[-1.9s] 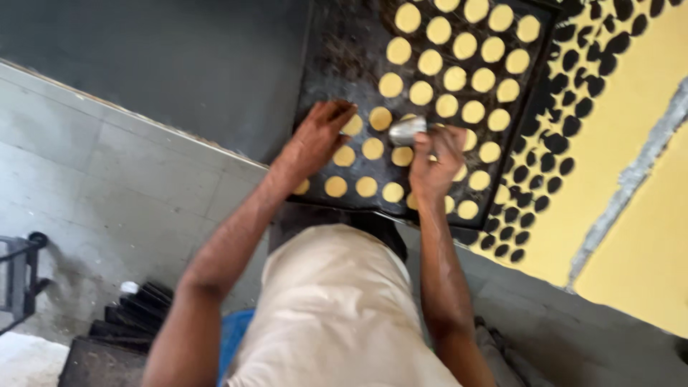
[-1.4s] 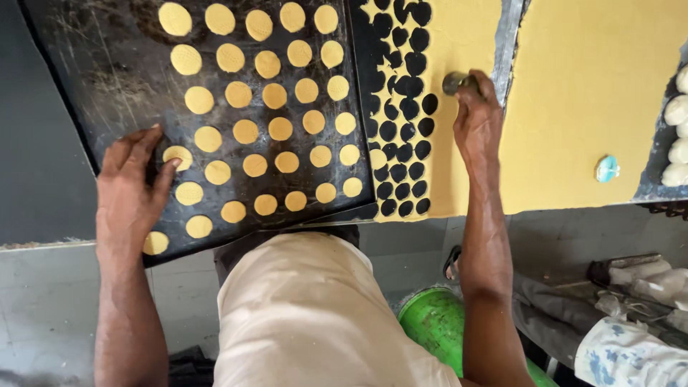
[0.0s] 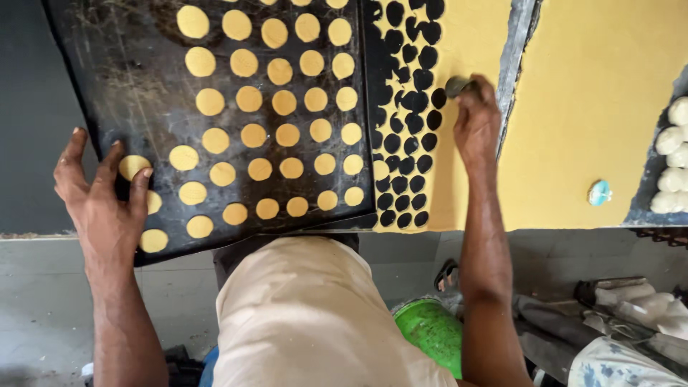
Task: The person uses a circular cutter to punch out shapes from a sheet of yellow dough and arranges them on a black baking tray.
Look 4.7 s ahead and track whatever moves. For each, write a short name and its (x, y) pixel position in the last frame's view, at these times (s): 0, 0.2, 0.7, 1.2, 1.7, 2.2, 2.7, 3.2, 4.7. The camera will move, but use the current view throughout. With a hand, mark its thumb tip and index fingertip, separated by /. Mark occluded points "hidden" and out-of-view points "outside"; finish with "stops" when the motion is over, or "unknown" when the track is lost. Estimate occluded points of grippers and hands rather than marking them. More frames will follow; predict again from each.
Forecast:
metal circular cutter: (458, 87) (443, 69) (278, 119) (337, 110) (453, 51) (230, 121) (354, 79) (450, 35) (462, 7)
yellow dough disc: (134, 167) (125, 165) (126, 182) stops
left hand: (150, 180)/(123, 156) (154, 181)/(134, 160) (140, 170)/(139, 140) (169, 150)/(159, 118) (149, 161)/(129, 138) (106, 165)/(96, 143) (130, 167)/(96, 140) (98, 174)/(78, 155) (98, 174)/(95, 156)
right hand: (463, 94)/(455, 95) (454, 76)/(448, 75) (281, 135)/(301, 119) (344, 119)/(351, 117) (456, 46)/(453, 46) (229, 139)/(254, 125) (364, 96)/(364, 86) (454, 25)/(454, 29) (460, 4)/(470, 1)

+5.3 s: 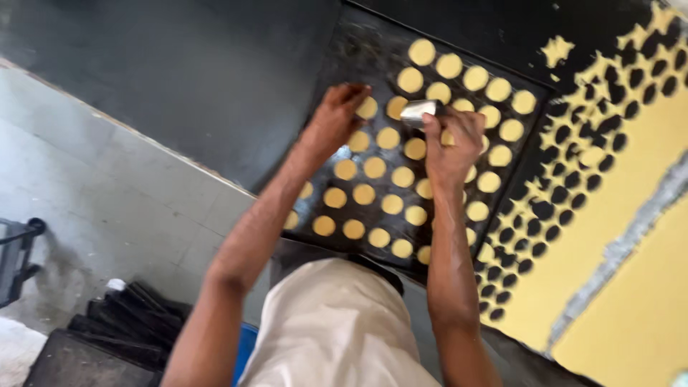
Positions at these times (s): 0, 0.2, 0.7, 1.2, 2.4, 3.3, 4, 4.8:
metal circular cutter: (419, 113) (497, 143) (630, 132) (427, 125) (620, 138) (488, 139) (644, 137) (429, 102)
yellow dough disc: (367, 108) (362, 105) (355, 123) stops
yellow dough disc: hidden hidden hidden hidden hidden (354, 85) (362, 101) (362, 101)
left hand: (359, 118)/(369, 87) (364, 118)/(371, 90) (339, 121)/(340, 101) (310, 115)/(312, 98) (318, 128)/(318, 110) (355, 102)/(363, 73) (351, 113)/(350, 91) (354, 87)/(350, 61)
right hand: (419, 112)/(428, 117) (505, 153)/(508, 153) (643, 136)/(633, 134) (432, 130)/(446, 131) (630, 137)/(635, 140) (492, 149)/(499, 150) (652, 139)/(655, 139) (421, 120)/(425, 117)

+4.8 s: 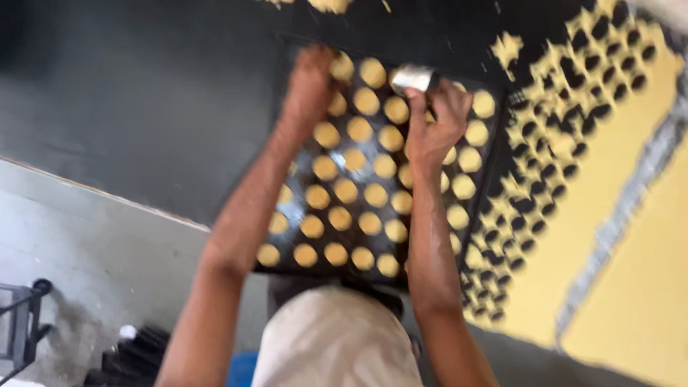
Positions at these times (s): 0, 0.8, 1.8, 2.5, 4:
metal circular cutter: (413, 81) (537, 294) (384, 88) (533, 280) (479, 170)
black baking tray: (382, 167) (382, 167) (382, 167) (382, 167) (392, 130)
yellow dough disc: (342, 68) (361, 56) stops
yellow dough disc: hidden hidden (323, 96) (287, 83) (313, 66)
right hand: (407, 98)/(411, 95) (544, 308)/(533, 299) (385, 93)/(393, 99) (536, 295)/(534, 287) (477, 170)/(475, 161)

